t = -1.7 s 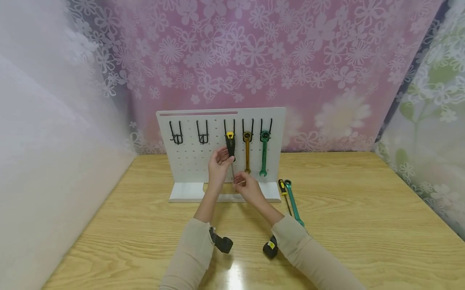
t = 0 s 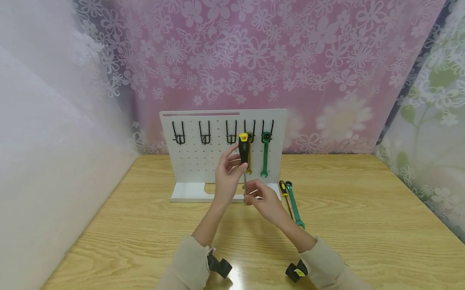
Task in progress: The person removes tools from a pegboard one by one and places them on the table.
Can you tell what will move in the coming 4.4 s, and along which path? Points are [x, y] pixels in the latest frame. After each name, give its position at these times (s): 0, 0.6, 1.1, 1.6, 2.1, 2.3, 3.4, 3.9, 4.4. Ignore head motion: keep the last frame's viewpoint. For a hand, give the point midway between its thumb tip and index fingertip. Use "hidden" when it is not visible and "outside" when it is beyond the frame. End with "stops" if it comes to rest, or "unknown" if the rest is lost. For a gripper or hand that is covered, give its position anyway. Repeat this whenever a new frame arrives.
large black and yellow screwdriver: [245, 167] [274, 168] [294, 174] [303, 182] [303, 188] [303, 189] [303, 198] stops
left hand: [247, 155] [276, 156] [295, 160] [303, 170] [303, 176] [303, 178] [303, 188] [303, 191] [303, 193]
right hand: [249, 192] [276, 193] [299, 193] [308, 198] [310, 204] [310, 205] [311, 210] stops

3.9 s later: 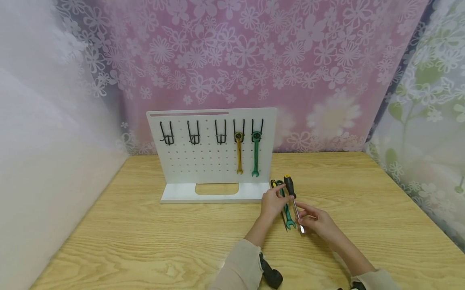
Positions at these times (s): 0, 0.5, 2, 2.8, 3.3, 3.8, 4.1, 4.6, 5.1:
left hand: [294, 189] [294, 191] [293, 192] [295, 186] [289, 178] [266, 164] [246, 156] [243, 151] [244, 152]
right hand: [303, 210] [302, 211] [302, 211] [306, 207] [304, 200] [287, 186] [271, 172] [248, 162] [247, 169]

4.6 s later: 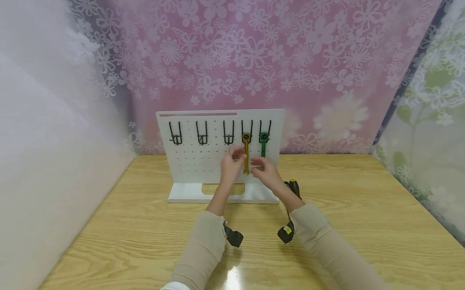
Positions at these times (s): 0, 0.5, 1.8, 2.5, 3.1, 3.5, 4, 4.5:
gold wrench: [246, 154] [247, 157] [251, 165] [256, 168] [274, 174] [290, 177] [302, 183] [305, 189]
left hand: [250, 152] [251, 153] [254, 160] [260, 163] [277, 167] [294, 171] [305, 177] [308, 182]
right hand: [256, 163] [254, 170] [258, 179] [263, 183] [279, 188] [296, 190] [309, 195] [312, 203]

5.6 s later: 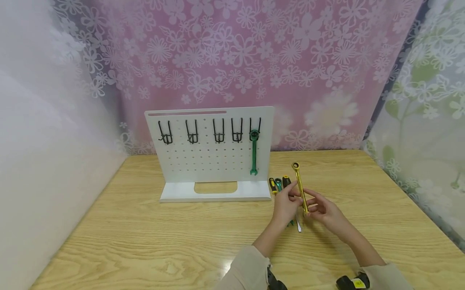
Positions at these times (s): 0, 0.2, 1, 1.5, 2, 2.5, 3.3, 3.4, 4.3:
gold wrench: [301, 189] [302, 190] [303, 196] [303, 198] [302, 201] [302, 201] stops
left hand: [304, 190] [306, 193] [307, 201] [307, 205] stops
right hand: [310, 201] [312, 201] [311, 203] [310, 205] [310, 206] [309, 208] [307, 212] [307, 212] [311, 205]

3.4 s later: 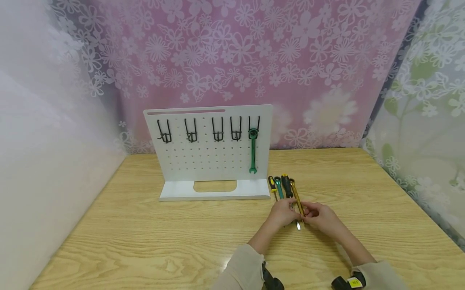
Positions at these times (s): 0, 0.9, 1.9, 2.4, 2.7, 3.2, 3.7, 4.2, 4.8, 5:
green wrench: [253, 151] [253, 151] [253, 151] [253, 151] [253, 151] [255, 153] [256, 156] [259, 159] [260, 161] [263, 162]
left hand: [304, 208] [305, 206] [284, 180] [262, 163] [255, 152] [258, 151] [259, 153] [262, 155] [264, 158] [265, 158]
right hand: [306, 211] [310, 203] [306, 194] [292, 181] [277, 167] [261, 165] [264, 170] [266, 174] [268, 177] [269, 178]

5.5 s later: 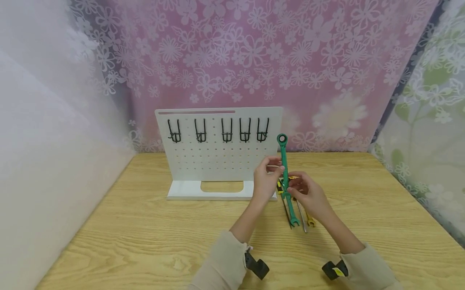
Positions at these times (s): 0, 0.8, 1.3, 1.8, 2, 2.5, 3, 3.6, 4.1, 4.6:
green wrench: [285, 166] [308, 177] [313, 182] [314, 188] [314, 191] [315, 196] [318, 196] [317, 198] stops
left hand: [288, 163] [311, 172] [316, 181] [317, 188] [318, 192] [321, 199] [325, 201] [326, 206] [325, 208] [324, 210]
right hand: [292, 181] [314, 192] [320, 196] [324, 200] [325, 202] [326, 206] [330, 205] [329, 206] stops

